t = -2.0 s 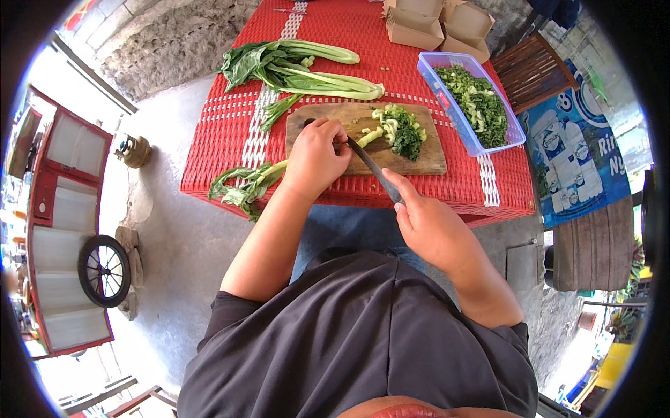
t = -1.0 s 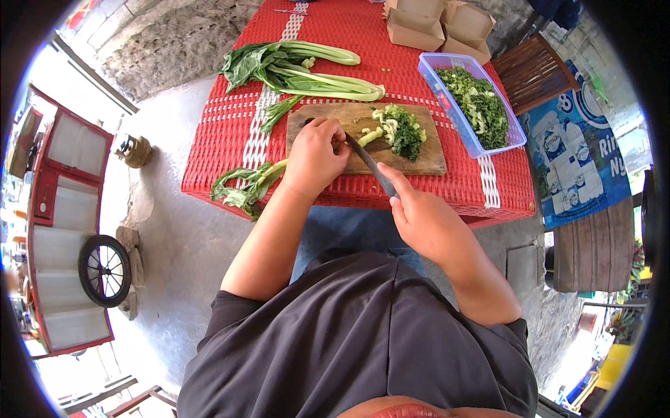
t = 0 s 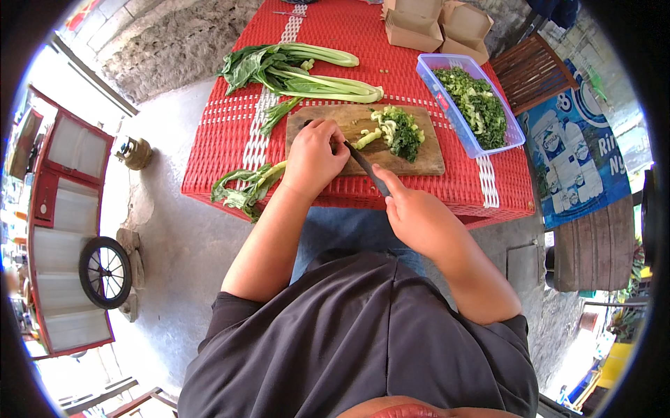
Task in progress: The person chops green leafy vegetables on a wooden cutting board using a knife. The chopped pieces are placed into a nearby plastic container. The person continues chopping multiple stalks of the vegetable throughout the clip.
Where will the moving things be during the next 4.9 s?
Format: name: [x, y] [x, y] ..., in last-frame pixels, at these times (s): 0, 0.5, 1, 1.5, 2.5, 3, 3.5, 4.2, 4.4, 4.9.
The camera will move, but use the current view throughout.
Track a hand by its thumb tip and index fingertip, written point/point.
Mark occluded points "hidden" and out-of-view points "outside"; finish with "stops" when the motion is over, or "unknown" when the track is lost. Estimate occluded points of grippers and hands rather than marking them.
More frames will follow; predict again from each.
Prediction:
kitchen knife: [370, 170] [383, 155] [380, 162] [386, 151] [375, 147] [372, 143] [396, 174] [379, 152] [386, 160] [390, 163]
leafy green vegetable stalk: [251, 185] [252, 186] [251, 185] [247, 187] [267, 182] stops
left hand: [340, 147]/[335, 141] [341, 148]/[336, 143] [341, 147]/[337, 142] [328, 150]/[334, 138] [357, 144]/[356, 136] stops
right hand: [392, 204]/[382, 170] [404, 193]/[399, 158] [402, 194]/[395, 161] [405, 187]/[400, 154] [394, 183]/[389, 147] [391, 175]/[382, 143] [418, 216]/[413, 178] [398, 187]/[391, 153] [408, 199]/[401, 164] [410, 202]/[404, 166]

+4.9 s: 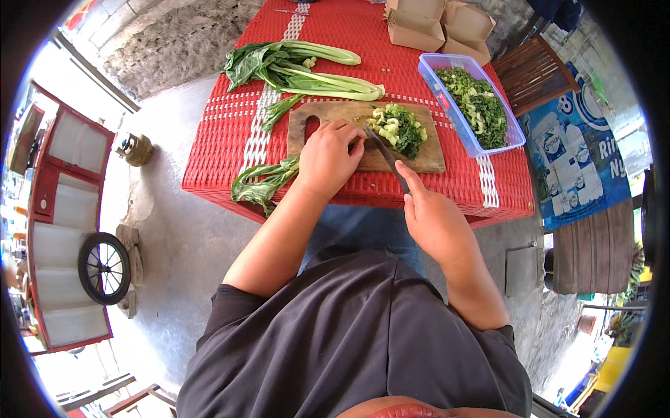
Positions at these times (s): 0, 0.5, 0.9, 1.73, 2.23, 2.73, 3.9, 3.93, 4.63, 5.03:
kitchen knife: [389, 161] [388, 164] [377, 153] [387, 167] [378, 158] [388, 171] [379, 163] [378, 161] [389, 170] [377, 159]
right hand: [409, 201]/[404, 164] [406, 206]/[402, 169] [395, 191]/[391, 155] [405, 208]/[401, 170] [397, 200]/[393, 163] [408, 211]/[403, 174] [394, 197]/[390, 160] [393, 195]/[390, 159] [408, 210]/[403, 173] [392, 195]/[388, 159]

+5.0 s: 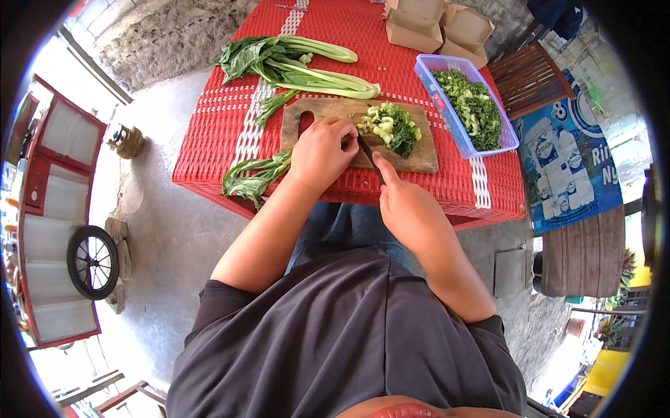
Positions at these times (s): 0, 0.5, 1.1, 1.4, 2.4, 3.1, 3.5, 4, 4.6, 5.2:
kitchen knife: [371, 157] [381, 170] [372, 159] [377, 165] [371, 160] [378, 168] [367, 156] [378, 168] [370, 164] [376, 171]
right hand: [385, 193]/[382, 157] [400, 212]/[398, 174] [386, 194]/[383, 156] [392, 202]/[389, 165] [387, 195]/[384, 159] [393, 209]/[391, 171] [383, 192]/[378, 155] [395, 207]/[392, 170] [384, 196]/[381, 160] [393, 210]/[390, 173]

